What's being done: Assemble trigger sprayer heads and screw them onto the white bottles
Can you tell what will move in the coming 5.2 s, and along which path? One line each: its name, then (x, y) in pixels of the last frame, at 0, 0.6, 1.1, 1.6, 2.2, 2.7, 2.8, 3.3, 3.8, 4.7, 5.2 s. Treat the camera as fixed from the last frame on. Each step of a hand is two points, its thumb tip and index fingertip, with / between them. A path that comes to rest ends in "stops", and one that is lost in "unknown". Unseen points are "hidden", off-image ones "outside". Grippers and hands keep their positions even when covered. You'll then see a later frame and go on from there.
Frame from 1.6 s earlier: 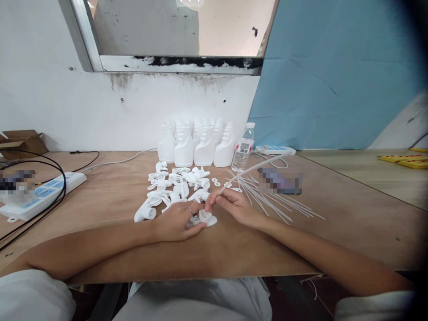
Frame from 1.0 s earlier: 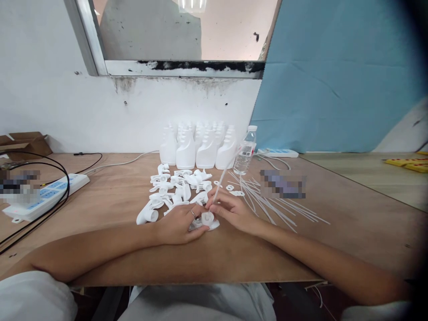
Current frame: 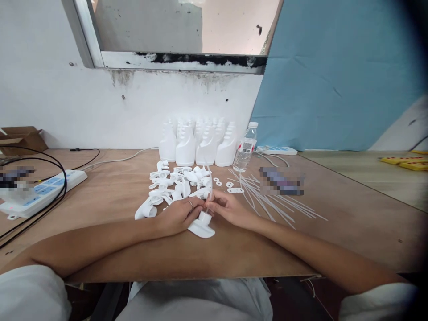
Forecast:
white trigger sprayer head: (201, 226) (208, 217) (208, 218) (207, 213) (242, 148) (247, 104) (259, 99) (289, 81) (285, 82) (228, 122) (224, 128)
thin white dip tube: (211, 180) (214, 174) (212, 190) (208, 180) hidden hidden hidden (230, 122) (233, 126) hidden hidden
white plastic spray bottle: (167, 145) (167, 145) (167, 145) (167, 145) (167, 145) (167, 144) (163, 141) (154, 149) (154, 149) (212, 192) (206, 196)
left hand: (201, 209)/(206, 211) (209, 223)/(208, 201) (211, 227)/(207, 216) (212, 211)/(205, 192) (165, 124)/(159, 119) (166, 134)/(159, 129) (162, 129)/(154, 124) (172, 145)/(172, 135) (172, 149)/(173, 140) (222, 180)/(196, 167) (215, 182)/(195, 170)
right hand: (206, 202)/(211, 208) (209, 201)/(213, 207) (207, 208)/(215, 211) (220, 196)/(209, 190) (236, 155)/(239, 146) (239, 114)/(245, 116) (247, 109)/(251, 112) (273, 92)/(267, 101) (270, 95)/(265, 103) (220, 144)/(221, 130) (214, 148)/(218, 136)

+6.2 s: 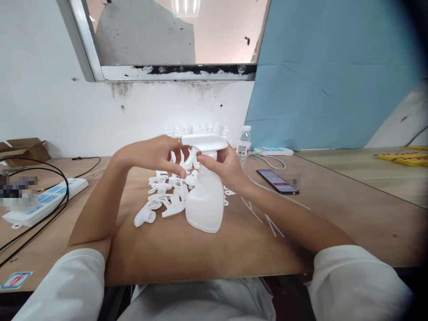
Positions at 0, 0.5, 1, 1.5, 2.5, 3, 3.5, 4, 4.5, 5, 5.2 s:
white trigger sprayer head: (203, 144) (202, 143) (204, 143) (205, 144) (206, 145) (205, 146) (205, 145) (203, 145) (203, 145) (201, 146) (177, 134)
white plastic spray bottle: (205, 200) (200, 200) (201, 200) (202, 201) (202, 202) (203, 202) (202, 201) (203, 202) (203, 202) (201, 203) (191, 195)
left hand: (191, 177)/(188, 164) (192, 139)/(202, 135) (192, 139)/(204, 135) (194, 141)/(206, 136) (195, 141)/(206, 137) (194, 142)/(207, 137) (195, 142)/(207, 136) (150, 100)/(155, 105) (143, 107)/(146, 117) (193, 147)/(188, 148) (169, 128)/(163, 135)
right hand: (197, 157)/(202, 145) (208, 153)/(195, 158) (204, 160)/(197, 160) (203, 160)/(197, 161) (205, 159)/(199, 167) (210, 157)/(198, 165) (205, 159)/(200, 165) (195, 177)/(182, 162) (195, 175)/(188, 164) (189, 176)/(179, 167) (177, 193)/(172, 165)

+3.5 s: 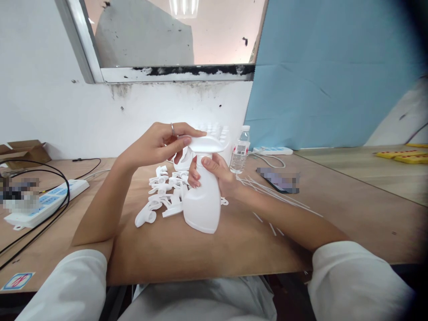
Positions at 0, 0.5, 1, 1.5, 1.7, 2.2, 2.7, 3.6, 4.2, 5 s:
white trigger sprayer head: (204, 145) (202, 145) (202, 145) (200, 146) (176, 134) (97, 115) (88, 122) (74, 133) stops
white plastic spray bottle: (202, 201) (203, 202) (203, 202) (200, 203) (191, 195) (106, 152) (101, 157) (93, 164) stops
white trigger sprayer head: (173, 210) (173, 210) (173, 210) (173, 210) (173, 210) (173, 210) (173, 210) (173, 210) (173, 210) (204, 217)
left hand: (194, 142)/(206, 137) (150, 102)/(155, 107) (143, 108)/(146, 118) (192, 147)/(187, 148) (168, 129)/(163, 136) (93, 112)/(85, 114) unknown
right hand: (204, 159)/(199, 165) (195, 176)/(182, 162) (195, 174)/(188, 164) (188, 176)/(178, 167) (177, 193)/(172, 166) (177, 260)/(171, 248) (167, 255)/(170, 245) (166, 255)/(169, 246) (223, 195)/(219, 199) (219, 202)/(219, 204)

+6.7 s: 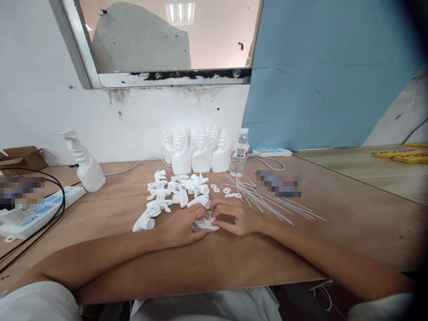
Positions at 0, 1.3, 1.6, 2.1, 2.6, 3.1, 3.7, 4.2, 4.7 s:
white trigger sprayer head: (206, 225) (202, 224) (202, 223) (205, 223) (209, 218) (204, 217) (209, 219) (210, 220) (212, 217)
thin white dip tube: hidden hidden hidden hidden hidden hidden hidden (268, 196) (254, 156)
left hand: (209, 231)/(206, 224) (208, 228)/(204, 223) (208, 228)/(202, 223) (210, 227)/(203, 221) (211, 224)/(207, 216) (209, 223)/(204, 210) (210, 227)/(212, 217) (210, 227)/(212, 217) (211, 226)/(213, 208)
right hand: (214, 223)/(213, 221) (211, 224)/(207, 220) (212, 224)/(208, 221) (213, 222)/(212, 220) (214, 219)/(211, 215) (210, 220)/(205, 214) unknown

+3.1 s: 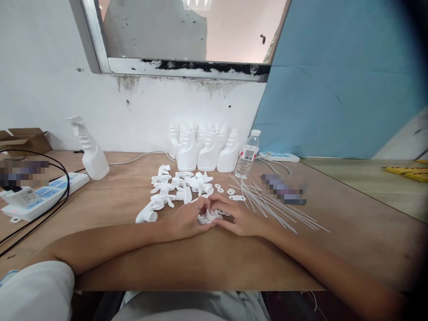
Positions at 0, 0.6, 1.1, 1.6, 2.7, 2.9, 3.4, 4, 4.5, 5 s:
white trigger sprayer head: (209, 217) (214, 219) (215, 219) (217, 217) (218, 219) (218, 219) (217, 219) (217, 216) (224, 184) (290, 91)
thin white dip tube: hidden hidden (274, 201) (269, 159) (249, 167) (245, 170) (234, 172) (217, 182) hidden hidden
left hand: (214, 223)/(209, 210) (214, 226)/(217, 217) (214, 226)/(217, 216) (216, 226)/(218, 207) (216, 228)/(220, 209) (215, 228)/(220, 207) (216, 228)/(220, 207) (217, 226)/(216, 203) (222, 164)/(218, 156) (187, 154)/(183, 147)

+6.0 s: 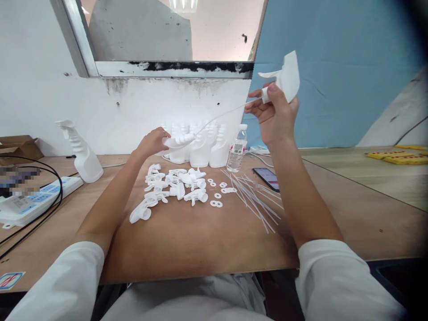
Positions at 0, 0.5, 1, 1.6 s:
white trigger sprayer head: (285, 78) (298, 74) (292, 72) (225, 115)
thin white dip tube: (225, 113) (234, 110) (226, 113) hidden
white plastic spray bottle: (169, 144) (166, 145) (165, 145) (190, 174)
left hand: (167, 149)/(170, 140) (169, 147)/(172, 137) (169, 147)/(171, 137) (183, 175)/(187, 162)
right hand: (268, 85)/(263, 91) (281, 81)/(276, 86) (273, 84)/(270, 85) (214, 138)/(213, 130)

